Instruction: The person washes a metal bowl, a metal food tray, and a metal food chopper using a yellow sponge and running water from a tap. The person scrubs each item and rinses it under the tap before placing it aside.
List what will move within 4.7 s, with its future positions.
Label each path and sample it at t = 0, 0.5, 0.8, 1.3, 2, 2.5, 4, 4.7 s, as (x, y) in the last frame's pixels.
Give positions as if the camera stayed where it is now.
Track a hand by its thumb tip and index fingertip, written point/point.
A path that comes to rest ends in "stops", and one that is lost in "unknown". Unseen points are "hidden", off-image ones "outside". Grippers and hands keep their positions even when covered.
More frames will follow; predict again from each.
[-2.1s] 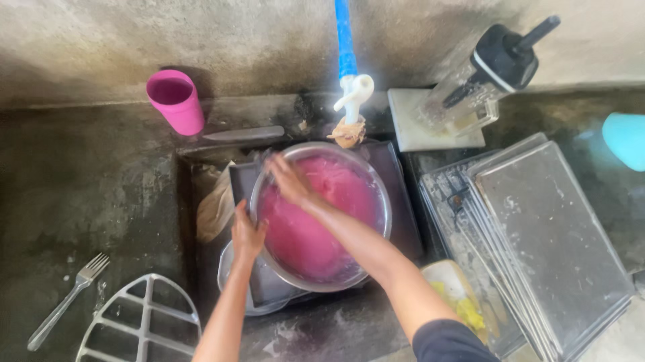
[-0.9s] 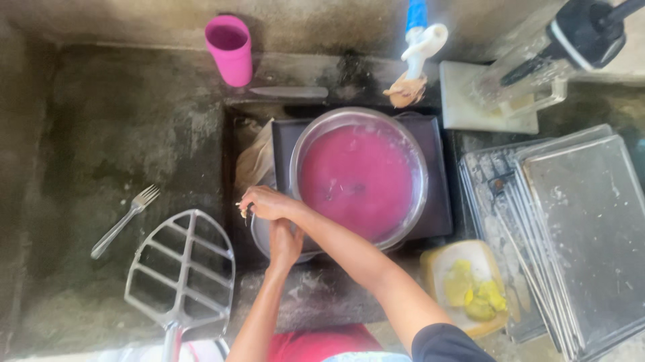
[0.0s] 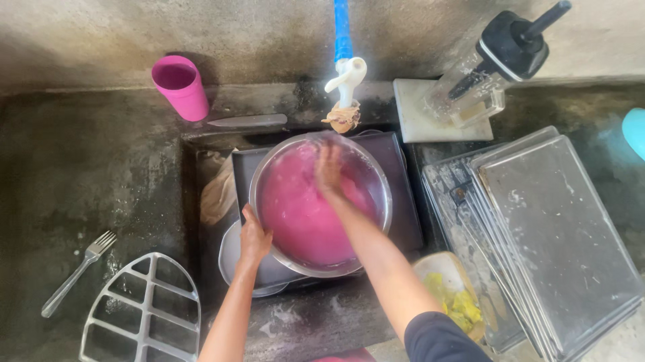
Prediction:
large metal bowl: (321, 204) (321, 206) (323, 206) (329, 209) (328, 212) (328, 203) (325, 201) (334, 196)
steel wool scrubber: (326, 144) (288, 142) (284, 143) (265, 188) (273, 170) (259, 194) (311, 244) (332, 133)
left hand: (268, 228)/(246, 204) (276, 231)/(242, 216) (268, 221)/(256, 215) (267, 207)/(260, 203) (270, 215)/(261, 216) (271, 208)/(263, 206) (275, 223)/(270, 202) (284, 221)/(281, 197)
right hand: (318, 152)/(326, 135) (281, 148)/(286, 137) (281, 153)/(281, 142) (267, 176)/(265, 171) (273, 176)/(265, 165) (265, 188)/(260, 183) (310, 249)/(304, 245) (331, 151)/(331, 126)

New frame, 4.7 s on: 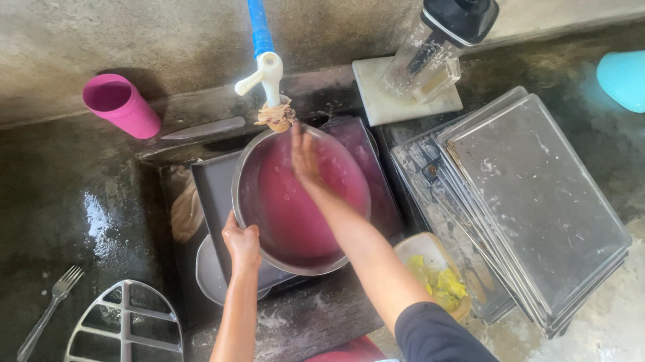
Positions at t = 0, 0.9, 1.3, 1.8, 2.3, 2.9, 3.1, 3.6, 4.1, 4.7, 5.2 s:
large metal bowl: (301, 199) (300, 196) (294, 198) (294, 196) (289, 197) (298, 204) (296, 202) (297, 201) (296, 201) (302, 215) (305, 216)
steel wool scrubber: (298, 131) (296, 177) (291, 213) (272, 176) (326, 237) (241, 184) (258, 237) (340, 226) (295, 257) (329, 221) (290, 146)
left hand: (255, 232)/(249, 207) (252, 226)/(247, 202) (249, 227)/(243, 204) (247, 230)/(238, 205) (241, 236)/(235, 214) (242, 228)/(239, 211) (244, 224)/(238, 210) (244, 229)/(238, 209) (243, 230)/(235, 215) (243, 240)/(227, 215) (244, 242)/(226, 213)
right hand: (301, 149)/(297, 123) (290, 183)/(287, 170) (290, 222)/(275, 207) (268, 180)/(264, 169) (317, 246)/(320, 245) (233, 191)/(229, 172) (260, 243)/(253, 225) (332, 246)/(334, 235) (281, 290)/(284, 262) (327, 233)/(326, 221) (281, 173)/(283, 148)

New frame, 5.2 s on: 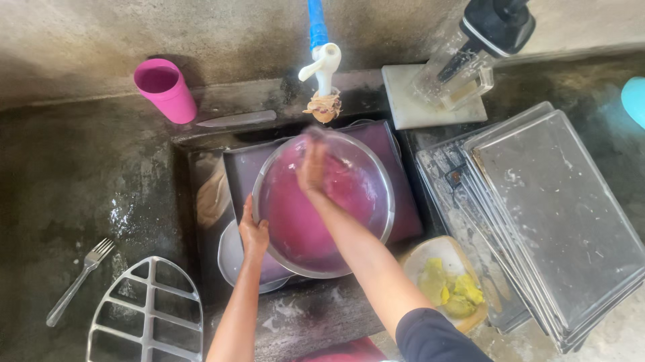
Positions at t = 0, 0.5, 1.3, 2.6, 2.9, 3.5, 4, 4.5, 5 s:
large metal bowl: (322, 203) (322, 193) (332, 220) (292, 196) (300, 182) (327, 170) (317, 190) (329, 186) (317, 190)
steel wool scrubber: (313, 136) (255, 190) hidden (348, 174) (359, 150) (269, 169) (321, 122) (271, 161) (277, 139)
white plastic tap handle: (319, 62) (319, 62) (317, 75) (342, 80) (345, 69) stops
left hand: (263, 223)/(249, 194) (265, 214)/(245, 189) (308, 274)/(310, 274) (224, 208)/(233, 203) (237, 198)/(245, 193) (260, 181)/(276, 184) (256, 218)/(267, 214) (260, 180)/(266, 181) (254, 187)/(258, 197)
right hand: (302, 161)/(307, 137) (274, 205)/(252, 191) (308, 117)/(309, 47) (326, 109)/(337, 92) (360, 120)/(358, 113) (275, 159)/(277, 154) (315, 122)/(314, 112) (274, 146)/(276, 143) (276, 143)/(280, 134)

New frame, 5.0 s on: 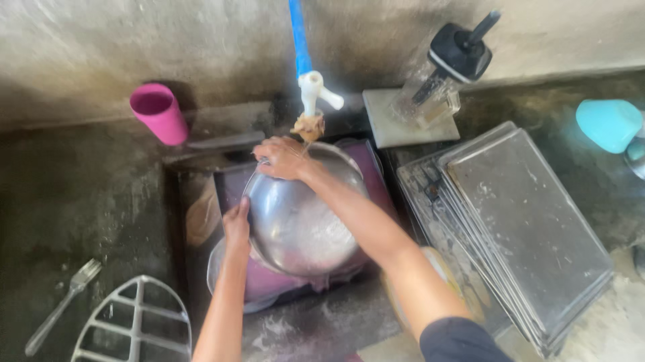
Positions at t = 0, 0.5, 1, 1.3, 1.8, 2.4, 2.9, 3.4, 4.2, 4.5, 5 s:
large metal bowl: (305, 209) (280, 182) (264, 175) (267, 174) (271, 179) (225, 183) (140, 238) (318, 307) (329, 314) (331, 311) (339, 319)
steel wool scrubber: (268, 158) (271, 193) (303, 209) (336, 135) (308, 128) (273, 243) (195, 331) (167, 325) stops
yellow sponge: (419, 299) (419, 299) (419, 299) (419, 299) (419, 299) (419, 299) (419, 299) (419, 299) (438, 281) (420, 253) (389, 269)
white plastic tap handle: (324, 93) (324, 93) (324, 93) (324, 93) (297, 101) (291, 84) hidden hidden hidden hidden hidden
left hand: (245, 208)/(250, 218) (216, 209)/(229, 200) (208, 214)/(226, 201) (203, 216)/(222, 204) (204, 206)/(221, 198) (174, 240)/(195, 226) (99, 305)/(119, 292) outside outside/(361, 336) (350, 339)/(360, 331) (292, 306)/(280, 282)
right hand: (266, 165)/(270, 157) (268, 207)/(259, 199) (294, 211)/(293, 200) (331, 133)/(331, 125) (301, 116)/(300, 107) (273, 240)/(274, 240) (197, 306)/(201, 290) (414, 309)/(399, 270) (413, 278)/(406, 259) (425, 263)/(417, 248) (399, 282)/(390, 264)

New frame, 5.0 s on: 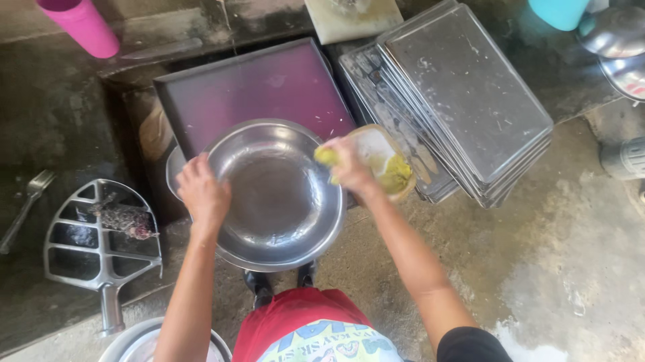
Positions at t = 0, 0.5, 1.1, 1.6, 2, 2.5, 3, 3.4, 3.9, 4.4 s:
large metal bowl: (273, 195) (264, 203) (260, 208) (263, 203) (267, 214) (254, 211) (249, 198) (252, 202) (245, 193) (249, 191)
yellow sponge: (328, 157) (300, 187) (231, 156) (256, 134) (233, 147) (309, 169) (229, 252) (225, 129) (207, 198) (260, 140)
left hand: (225, 184)/(208, 159) (196, 207)/(185, 181) (192, 214)/(181, 182) (199, 221)/(182, 196) (199, 211)/(191, 203) (189, 211)/(176, 197) (182, 201)/(170, 189) (184, 200)/(171, 187) (180, 182)/(169, 166) (190, 175)/(182, 154)
right hand: (338, 168)/(327, 152) (300, 203)/(290, 188) (247, 160)/(243, 151) (248, 140)/(248, 129) (230, 153)/(227, 142) (301, 163)/(305, 147) (242, 249)/(241, 247) (237, 147)/(233, 126) (225, 211)/(217, 201) (262, 157)/(250, 152)

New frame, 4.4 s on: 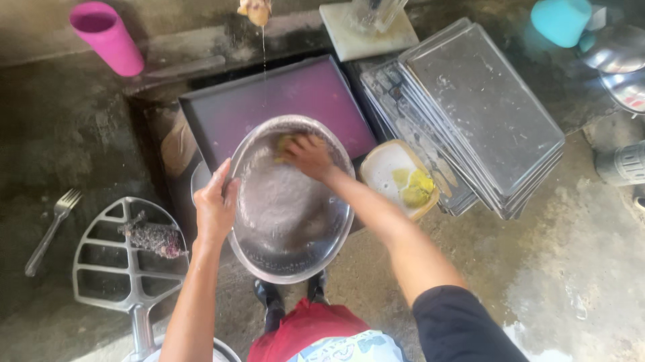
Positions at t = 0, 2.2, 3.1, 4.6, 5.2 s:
large metal bowl: (290, 199) (297, 145) (291, 145) (262, 111) (267, 118)
yellow sponge: (288, 147) (370, 87) (374, 137) hidden hidden
left hand: (234, 184)/(226, 164) (220, 181)/(240, 190) (229, 166)/(242, 159) (195, 133)/(212, 134) (210, 130)/(225, 137)
right hand: (290, 164)/(278, 159) (365, 101)/(360, 97) (372, 137)/(375, 118) (278, 11)/(278, 19) (230, 47)/(236, 52)

